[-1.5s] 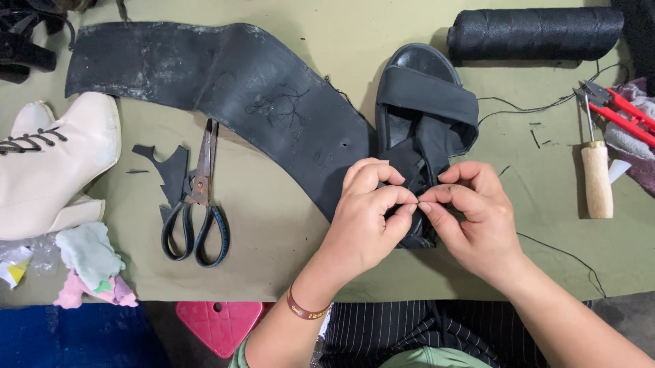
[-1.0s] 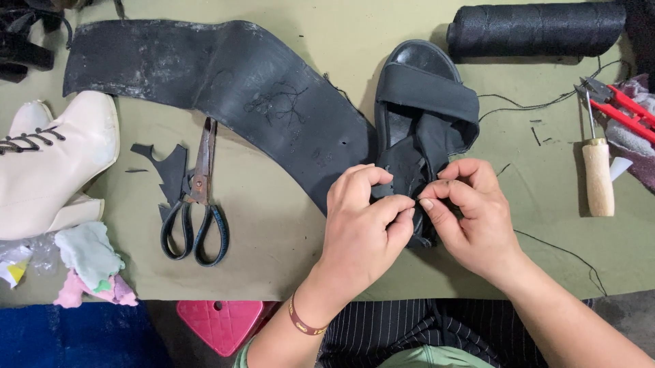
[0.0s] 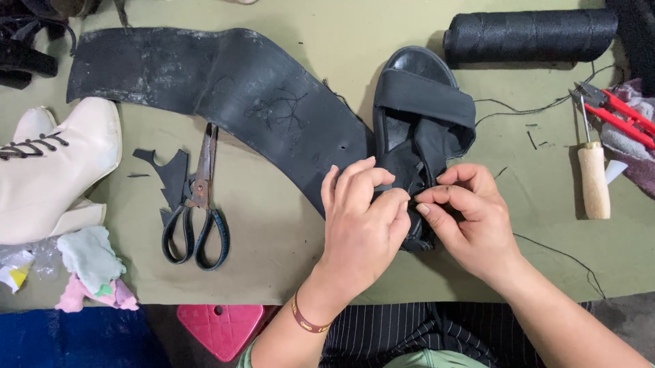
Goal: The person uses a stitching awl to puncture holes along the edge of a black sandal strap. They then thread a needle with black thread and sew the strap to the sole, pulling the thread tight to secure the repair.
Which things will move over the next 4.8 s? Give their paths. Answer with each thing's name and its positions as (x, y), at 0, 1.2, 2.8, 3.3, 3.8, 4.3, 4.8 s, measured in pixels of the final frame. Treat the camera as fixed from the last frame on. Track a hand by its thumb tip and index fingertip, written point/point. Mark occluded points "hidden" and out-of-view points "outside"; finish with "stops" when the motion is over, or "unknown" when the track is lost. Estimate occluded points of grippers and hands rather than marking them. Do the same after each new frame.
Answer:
length of black thread: (520, 236) (534, 247) (544, 246) (533, 249) (528, 245) (523, 241) (521, 239)
left hand: (400, 203)/(403, 199) (408, 208)/(411, 210) (392, 246)/(392, 243) outside/(400, 362) (410, 208)/(409, 218) (413, 201)/(415, 208) (407, 209)/(408, 210)
right hand: (424, 204)/(423, 198) (429, 212)/(429, 192) (449, 206)/(448, 205) (441, 214)/(439, 211) (432, 208)/(432, 204) (427, 213)/(421, 213) (428, 206)/(429, 202)

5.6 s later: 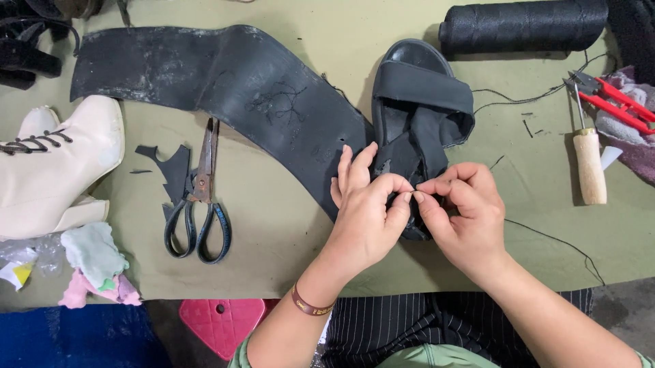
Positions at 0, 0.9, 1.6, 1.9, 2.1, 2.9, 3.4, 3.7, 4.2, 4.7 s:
length of black thread: (514, 222) (518, 223) (517, 222) (517, 222) (520, 224) (520, 226) (519, 225) (522, 227) (514, 221) (444, 203)
left hand: (405, 199)/(405, 198) (405, 198)/(404, 194) (405, 194)/(408, 204) (408, 190)/(399, 207) (401, 188)/(398, 204) (406, 202)/(400, 199) (397, 189)/(396, 201) (396, 179)/(402, 194) (415, 201)/(412, 189) (408, 178)/(407, 184)
right hand: (421, 191)/(423, 187) (423, 191)/(419, 188) (424, 195)/(419, 189) (424, 194)/(419, 190) (423, 197)/(419, 189) (424, 198)/(418, 188) (424, 197)/(420, 189) (423, 197)/(419, 187) (423, 194)/(419, 187) (452, 217)/(455, 195)

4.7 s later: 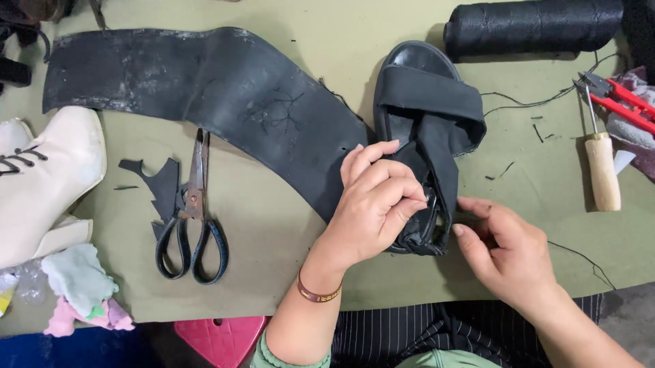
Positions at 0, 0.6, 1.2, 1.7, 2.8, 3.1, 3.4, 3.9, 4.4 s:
length of black thread: (455, 220) (454, 220) (453, 221) (453, 222) (455, 227) (453, 237) (453, 236) (457, 240) (456, 243)
left hand: (420, 198)/(417, 202) (403, 187)/(408, 187) (409, 196)/(414, 202) (402, 191)/(404, 198) (416, 195)/(415, 203) (440, 290)/(419, 221) (422, 238)/(417, 227) (426, 249)/(417, 228) (448, 251)/(424, 208)
right hand: (462, 231)/(464, 207) (468, 228)/(460, 225) (466, 228)/(459, 227) (472, 232)/(458, 227) (468, 232)/(465, 236) (472, 238)/(466, 242) (478, 240)/(472, 246) (484, 247)/(468, 248) (483, 250)/(468, 248)

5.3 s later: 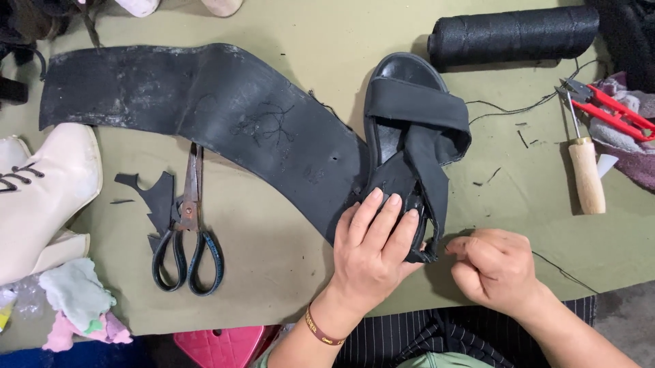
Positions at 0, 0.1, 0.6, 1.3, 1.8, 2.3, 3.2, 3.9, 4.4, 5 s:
black sandal: (411, 156) (411, 156) (411, 156) (411, 156) (411, 156) (411, 156) (411, 156) (405, 155) (404, 153) (398, 154)
length of black thread: (445, 249) (445, 250) (444, 250) (448, 264) (491, 272) (492, 276) (450, 270) (444, 234) (445, 235) (429, 237)
left hand: (441, 254)/(412, 214) (439, 246)/(414, 212) (440, 255)/(412, 216) (427, 257)/(415, 219) (426, 260)/(413, 220) (427, 258)/(412, 220) (429, 268)/(402, 219) (426, 269)/(397, 222) (427, 266)/(397, 216) (410, 255)/(368, 231)
right hand: (471, 253)/(456, 255) (472, 254)/(458, 256) (471, 255)/(456, 257) (475, 290)/(468, 288) (569, 344)/(550, 335) (560, 323)/(556, 297) (452, 229)/(439, 200) (446, 236)/(439, 241) (456, 245)/(437, 239) (449, 255)/(433, 244)

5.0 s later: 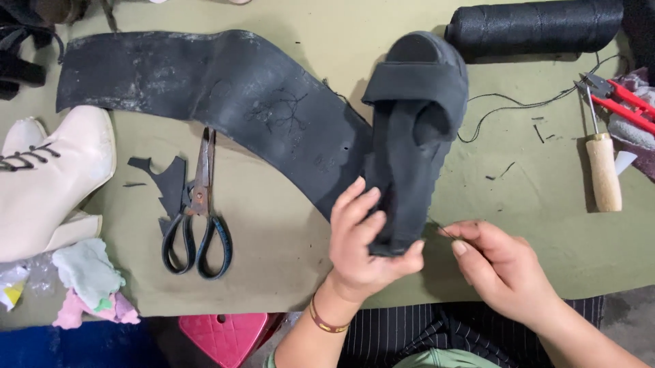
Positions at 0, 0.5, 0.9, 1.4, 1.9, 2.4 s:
black sandal: (412, 143) (439, 158) (424, 156) (394, 141) (396, 143) (403, 142)
length of black thread: (440, 229) (461, 246) (480, 250) (491, 261) (491, 261) (441, 241)
left hand: (422, 243)/(381, 217) (394, 260)/(357, 229) (332, 207)/(328, 201) (360, 243)/(316, 213) (356, 230)/(328, 205) (380, 237)/(324, 200)
right hand: (460, 247)/(444, 235) (493, 276)/(481, 261) (517, 275)/(508, 262) (619, 221)/(627, 205) (579, 222)/(595, 209) (430, 251)/(433, 232)

